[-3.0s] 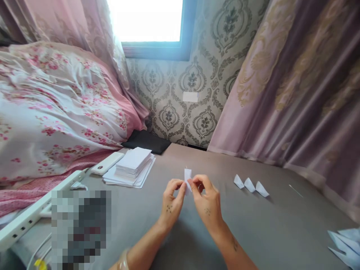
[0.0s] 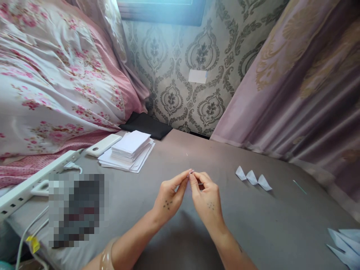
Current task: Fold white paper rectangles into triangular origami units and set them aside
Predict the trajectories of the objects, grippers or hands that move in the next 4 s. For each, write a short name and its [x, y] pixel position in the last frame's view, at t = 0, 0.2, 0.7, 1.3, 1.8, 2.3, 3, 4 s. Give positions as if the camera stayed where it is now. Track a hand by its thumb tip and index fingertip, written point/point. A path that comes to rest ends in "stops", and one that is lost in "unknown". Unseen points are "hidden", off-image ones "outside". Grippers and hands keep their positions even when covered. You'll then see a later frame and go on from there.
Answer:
partly folded white paper: [191, 176] [187, 180] [182, 192] [185, 189] [182, 190] [181, 192] [183, 192] [185, 196]
left hand: [189, 182]/[193, 171] [188, 178]/[192, 171] [186, 174]/[189, 175] [185, 174]/[185, 175] [184, 173]/[183, 176] [183, 173]/[183, 176] [184, 172]/[186, 175] [187, 177]/[186, 180]
right hand: [192, 175]/[186, 178] [192, 175]/[186, 175] [187, 179]/[187, 190] [187, 176]/[187, 173] [185, 179]/[182, 173] [186, 181]/[179, 170] [190, 180]/[181, 170] [186, 179]/[184, 182]

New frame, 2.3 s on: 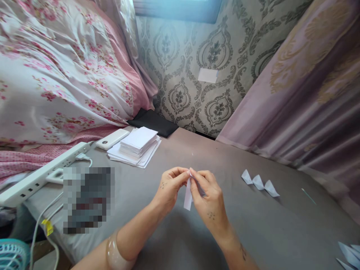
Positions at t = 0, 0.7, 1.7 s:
right hand: [195, 181]/[189, 169] [199, 180]/[189, 170] [194, 178]/[191, 182]

